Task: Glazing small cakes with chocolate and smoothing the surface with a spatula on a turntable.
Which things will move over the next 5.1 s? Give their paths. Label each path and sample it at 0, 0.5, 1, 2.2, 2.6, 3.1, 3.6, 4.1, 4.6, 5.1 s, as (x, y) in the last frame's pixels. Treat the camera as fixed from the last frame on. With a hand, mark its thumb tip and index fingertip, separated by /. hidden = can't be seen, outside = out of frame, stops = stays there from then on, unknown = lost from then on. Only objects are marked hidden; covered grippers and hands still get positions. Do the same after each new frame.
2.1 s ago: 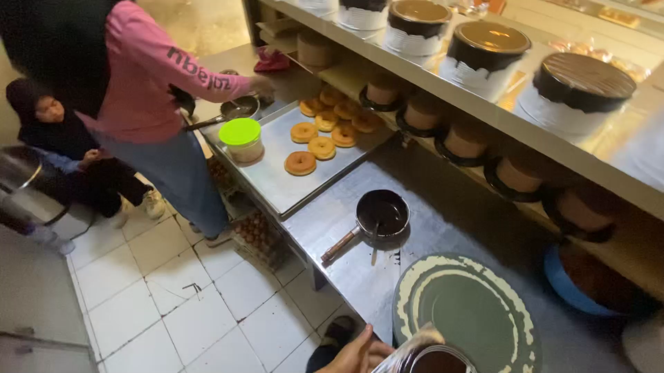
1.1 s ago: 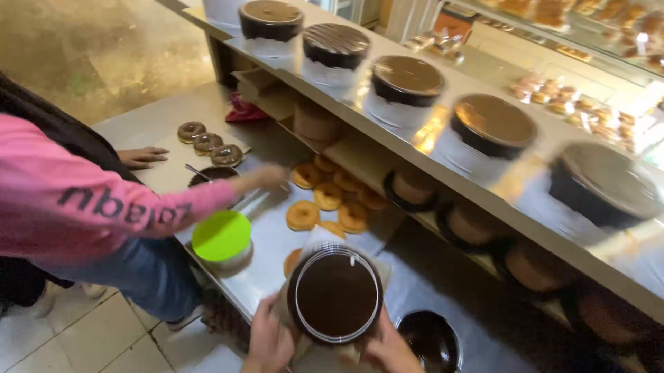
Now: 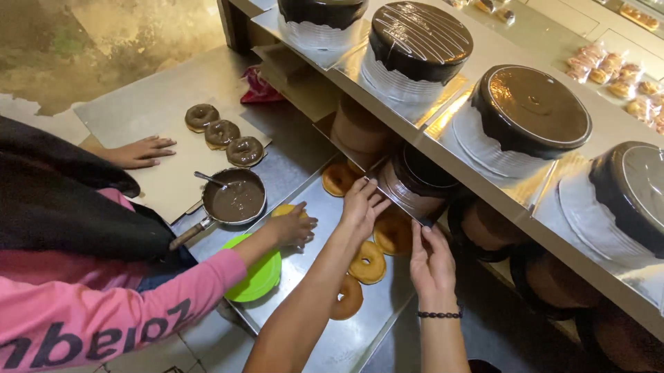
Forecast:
small chocolate-topped cake on a square board: (417, 178) (418, 193) stops
small light-brown frosted cake on a square board: (361, 130) (361, 130) (354, 122) outside outside outside stops
left hand: (373, 179)/(377, 175) (341, 153)/(343, 150) (305, 118)/(306, 116) outside outside outside outside outside outside outside
right hand: (425, 230)/(426, 216) (402, 229)/(400, 219) (363, 166)/(359, 166) outside outside outside outside outside outside outside

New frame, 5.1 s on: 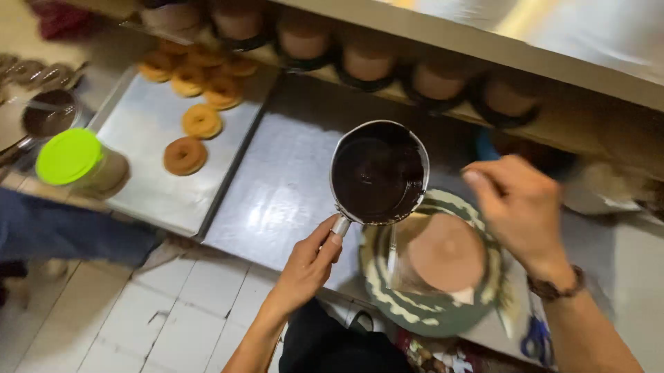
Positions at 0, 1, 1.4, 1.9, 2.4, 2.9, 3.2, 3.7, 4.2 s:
saucepan of dark chocolate with wooden handle: (379, 173) (449, 188) (454, 198) (442, 183) (439, 187) (404, 179) (427, 197) (319, 178) (299, 187)
metal spoon: (441, 176) (516, 234) (473, 261) (475, 274) (471, 289) (464, 278) (468, 242) (302, 211) (302, 211)
long metal spatula with black handle: (350, 232) (350, 232) (350, 232) (350, 232) (350, 232) (350, 232) (350, 232) (350, 232) (341, 250)
left hand: (338, 235)/(345, 218) (402, 251)/(409, 229) (407, 252)/(414, 236) (397, 245)/(405, 224) (406, 258)/(400, 231) (381, 251)/(388, 229) (386, 263)/(396, 248) (288, 226)/(301, 218) (279, 227)/(287, 219)
right hand: (475, 171)/(474, 167) (548, 257)/(547, 252) (528, 280)/(514, 275) (507, 317)/(510, 309) (509, 332)/(504, 316) (507, 311)/(497, 304) (499, 292)/(509, 273) (331, 331)/(327, 296) (350, 318)/(361, 303)

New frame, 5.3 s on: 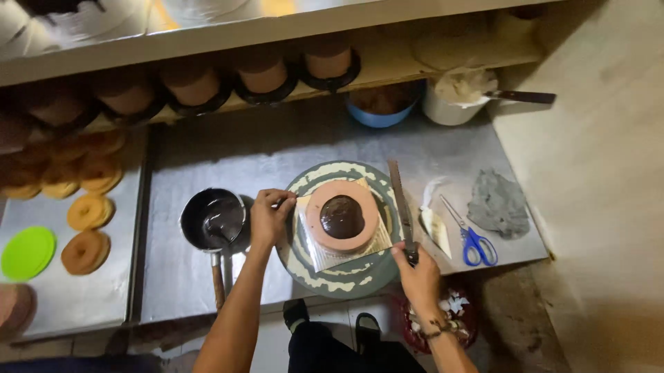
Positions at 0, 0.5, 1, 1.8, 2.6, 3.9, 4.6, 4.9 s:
green cake turntable: (340, 229) (340, 223) (339, 223) (335, 225) (334, 226) (332, 223) (331, 224) (329, 219)
long metal spatula with black handle: (402, 209) (387, 230) (383, 245) (380, 260) (376, 264) (367, 273) (370, 264) (340, 240)
left hand: (292, 201)/(290, 196) (278, 260)/(286, 253) (302, 283)/(309, 283) (310, 287)/(326, 296) (324, 291)/(332, 296) (349, 299)/(357, 295) (289, 281)/(296, 266) (272, 284)/(277, 271)
right hand: (396, 252)/(401, 249) (430, 272)/(417, 248) (423, 287)/(412, 265) (420, 296)/(409, 275) (418, 300)/(407, 278) (416, 312)/(405, 288) (396, 295)/(395, 270) (372, 270)/(353, 261)

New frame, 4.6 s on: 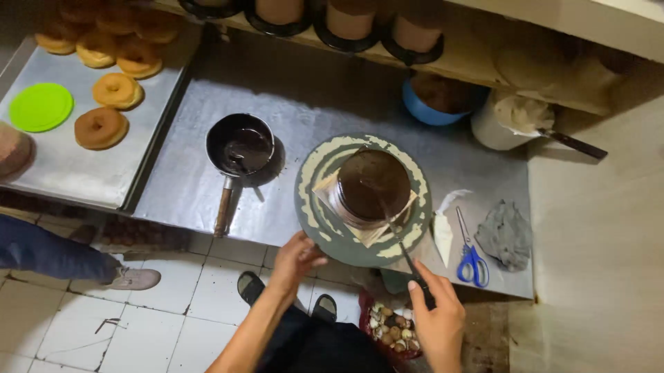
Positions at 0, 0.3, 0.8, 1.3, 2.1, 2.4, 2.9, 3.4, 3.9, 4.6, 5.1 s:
green cake turntable: (364, 200) (364, 194) (364, 194) (364, 194) (369, 199) (360, 191) (361, 196) (348, 192) (355, 191) stops
long metal spatula with black handle: (403, 247) (388, 215) (253, 162) (295, 221) (281, 198) stops
piping bag of white cream: (443, 233) (443, 233) (443, 233) (443, 233) (445, 230) (431, 212) (459, 225) (503, 223) (495, 235) (492, 251) (482, 231)
left hand: (309, 238)/(315, 228) (290, 236)/(295, 226) (234, 212)/(218, 191) (241, 208)/(224, 189) (326, 240)/(334, 244) (328, 237)/(334, 240) (325, 240)/(329, 242) (306, 227)/(311, 230) (303, 221)/(303, 218) (306, 222)/(309, 222) (299, 213)/(301, 209)
right hand: (412, 284)/(417, 261) (401, 252)/(380, 239) (268, 204)/(265, 177) (304, 271)/(306, 241) (441, 250)/(452, 238) (422, 223)/(443, 209) (469, 217)/(465, 210) (523, 211)/(503, 208) (513, 223)/(498, 223) (511, 240)/(499, 240) (507, 219)/(493, 217)

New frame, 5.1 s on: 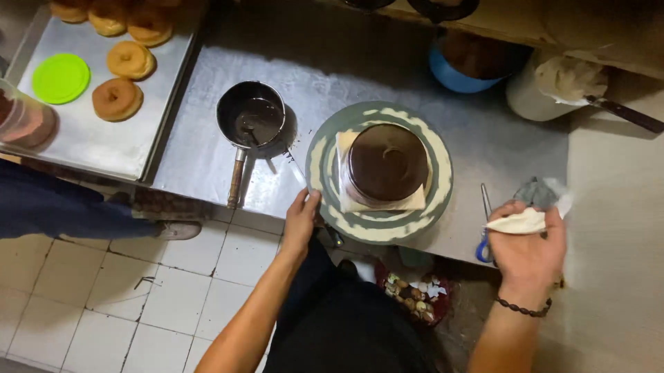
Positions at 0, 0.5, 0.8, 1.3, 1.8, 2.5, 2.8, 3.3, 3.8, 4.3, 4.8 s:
green cake turntable: (380, 173) (375, 180) stops
piping bag of white cream: (519, 222) (466, 164) (442, 148) (429, 153) (439, 139) (431, 150) (434, 150) (439, 149) stops
left hand: (317, 194)/(319, 188) (318, 204)/(315, 196) (316, 201)/(314, 193) (316, 199)/(313, 192) (314, 207)/(315, 203) (340, 235)/(344, 239) (320, 222)/(323, 219) (278, 196)/(280, 189) (279, 203)/(282, 201) (277, 204)/(283, 202) (278, 206)/(286, 205)
right hand: (552, 211)/(535, 209) (479, 159)/(475, 161) (422, 159)/(441, 165) (410, 163)/(430, 175) (452, 152)/(455, 163) (429, 161)/(442, 175) (437, 158)/(449, 175) (445, 154)/(454, 172) stops

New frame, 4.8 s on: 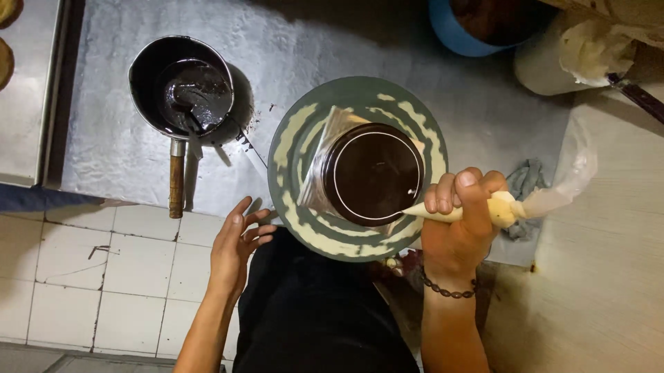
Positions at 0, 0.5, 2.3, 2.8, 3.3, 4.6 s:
small light-brown frosted cake on a square board: (373, 174) (373, 174) (365, 195) (351, 217) (108, 141) outside
green cake turntable: (358, 169) (361, 172) (374, 113) stops
left hand: (237, 213)/(249, 199) (264, 225)/(278, 209) (280, 202)/(284, 190) (270, 220)/(306, 219) outside outside
right hand: (467, 177)/(476, 197) (517, 180)/(500, 186) unknown

